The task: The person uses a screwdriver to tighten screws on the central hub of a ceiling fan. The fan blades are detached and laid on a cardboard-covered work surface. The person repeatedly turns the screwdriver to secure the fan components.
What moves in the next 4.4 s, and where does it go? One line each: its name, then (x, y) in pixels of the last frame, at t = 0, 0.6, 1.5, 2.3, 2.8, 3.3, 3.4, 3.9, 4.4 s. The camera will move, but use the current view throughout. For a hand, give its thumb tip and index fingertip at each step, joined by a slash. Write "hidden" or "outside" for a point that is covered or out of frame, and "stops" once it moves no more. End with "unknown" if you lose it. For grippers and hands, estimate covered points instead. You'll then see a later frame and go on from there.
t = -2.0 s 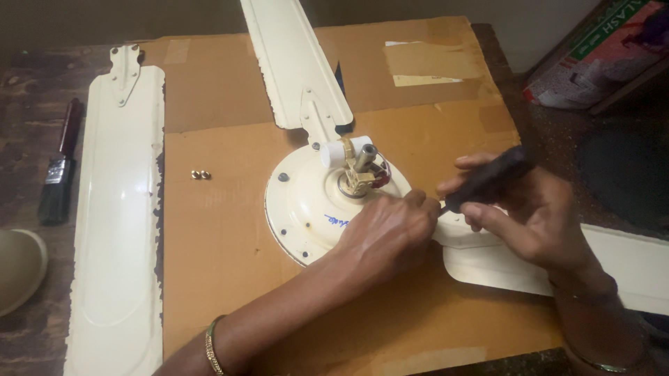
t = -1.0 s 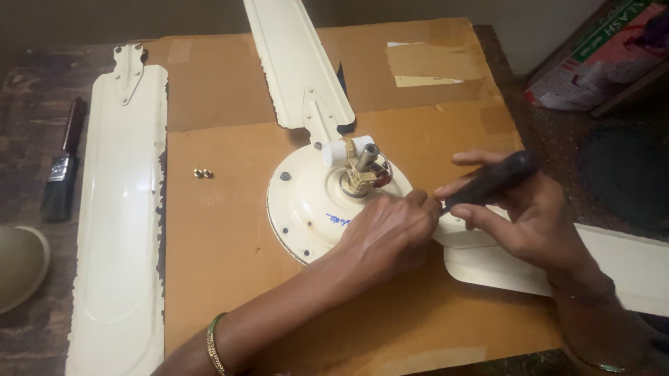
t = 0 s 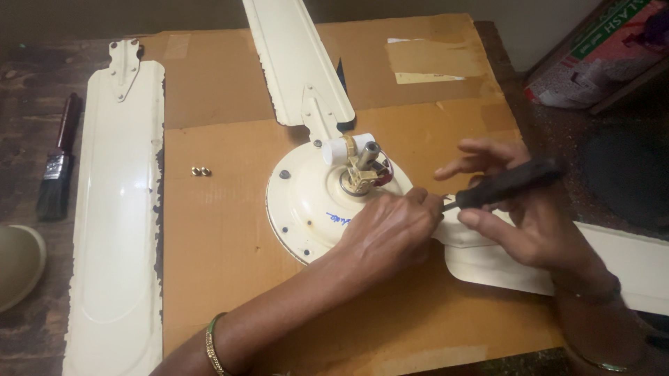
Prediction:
black-handled screwdriver: (503, 186) (505, 192) (497, 185) (496, 183) (491, 182) (486, 182) stops
right hand: (464, 215)/(465, 151) (468, 221)/(471, 148) (465, 211)/(471, 171) (471, 208)/(469, 168) (472, 210)/(471, 166) (466, 211)/(463, 166) (468, 210)/(464, 170) (468, 214)/(462, 170) (466, 214)/(463, 160)

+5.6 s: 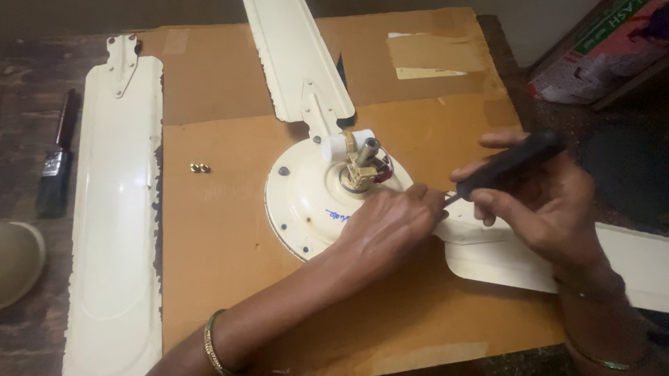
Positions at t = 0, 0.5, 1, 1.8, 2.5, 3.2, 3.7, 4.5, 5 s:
right hand: (481, 194)/(491, 145) (476, 199)/(484, 147) (475, 203)/(478, 150) (468, 197)/(477, 147) (473, 205)/(476, 146) (463, 204)/(474, 143) (460, 207)/(472, 144) (477, 191)/(490, 132) (474, 196)/(484, 132)

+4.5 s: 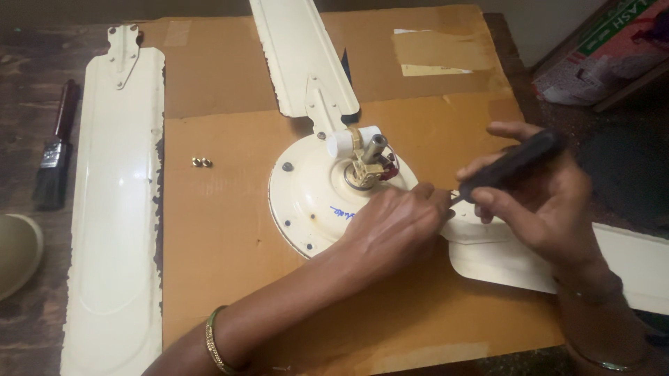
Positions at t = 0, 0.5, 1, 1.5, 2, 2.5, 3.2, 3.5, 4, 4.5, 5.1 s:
left hand: (426, 214)/(431, 201) (438, 207)/(427, 202) (432, 211)/(428, 202) (433, 208)/(429, 201) (426, 212)/(430, 199) (433, 208)/(428, 199) (425, 212)/(428, 198) (436, 212)/(428, 202) (434, 211)/(429, 198) (424, 212)/(427, 198) (436, 212)/(429, 199)
right hand: (480, 191)/(493, 132) (477, 196)/(487, 132) (480, 196)/(489, 136) (474, 200)/(488, 138) (471, 202)/(483, 136) (470, 198)/(486, 130) (479, 206)/(489, 142) (472, 196)/(487, 133) (473, 201)/(483, 132) (474, 203)/(478, 138) (482, 207)/(486, 143)

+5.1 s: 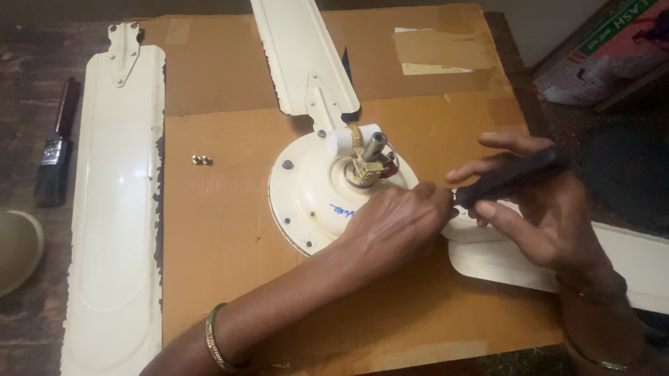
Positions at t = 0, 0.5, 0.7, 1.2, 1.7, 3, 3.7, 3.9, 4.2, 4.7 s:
black-handled screwdriver: (506, 176) (504, 177) (506, 172) (506, 171) (505, 168) (502, 173) (501, 174) (504, 176) (525, 177) (492, 188)
left hand: (437, 212)/(430, 199) (428, 214)/(430, 199) (432, 216)/(430, 201) (434, 209)/(432, 200) (445, 214)/(429, 209) (450, 214)/(429, 210) (450, 214)/(431, 209) (454, 215)/(434, 208) (446, 228)/(433, 216) (444, 232)/(427, 228)
right hand: (484, 207)/(488, 143) (479, 205)/(490, 139) (471, 199)/(490, 134) (473, 194)/(491, 133) (472, 190)/(495, 129) (478, 186)/(498, 129) (470, 193)/(495, 132) (473, 194)/(498, 134) (493, 179)/(522, 135) (471, 190)/(489, 146)

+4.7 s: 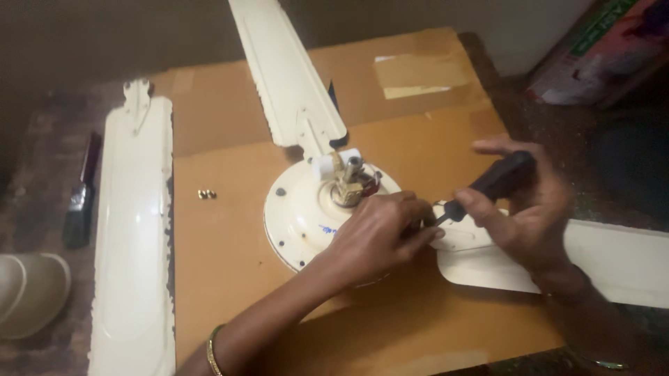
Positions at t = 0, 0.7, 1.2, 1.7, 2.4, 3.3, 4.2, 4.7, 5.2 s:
black-handled screwdriver: (486, 189) (439, 197) (441, 205) (427, 203) (431, 211) (487, 193) (486, 197) (492, 181) (493, 184)
left hand: (439, 233)/(423, 229) (404, 248)/(395, 245) (417, 249)/(404, 243) (400, 248)/(394, 242) (392, 248)/(393, 243) (421, 245)/(425, 236) (419, 241)/(422, 234) (422, 236)/(425, 226) (425, 237)/(429, 223)
right hand: (465, 191)/(483, 147) (425, 210)/(433, 162) (425, 215)/(431, 166) (410, 212)/(414, 166) (411, 222)/(420, 170) (474, 207)/(511, 138) (463, 223)/(482, 149) (468, 216)/(479, 141) (464, 215)/(477, 133)

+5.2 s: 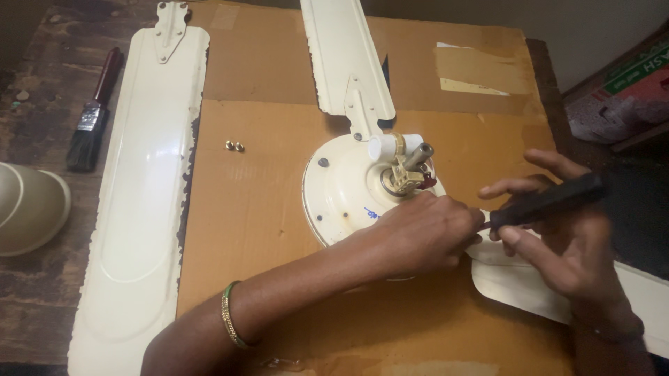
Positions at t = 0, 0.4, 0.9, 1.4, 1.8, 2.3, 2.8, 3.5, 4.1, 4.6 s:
black-handled screwdriver: (539, 203) (538, 200) (536, 198) (530, 191) (534, 198) stops
left hand: (458, 247)/(462, 234) (453, 245)/(458, 233) (462, 242)/(459, 231) (464, 239)/(458, 228) (453, 240)/(458, 231) (467, 240)/(457, 234) (459, 238)/(458, 236) (466, 237)/(453, 237) (460, 238)/(453, 234) (472, 237)/(452, 238)
right hand: (505, 230)/(529, 151) (500, 224)/(529, 149) (496, 219)/(530, 150) (503, 216)/(531, 156) (508, 223)/(529, 153) (493, 218)/(523, 155) (502, 219)/(523, 150) (508, 222)/(525, 150) (513, 226)/(532, 150) (496, 220)/(528, 155)

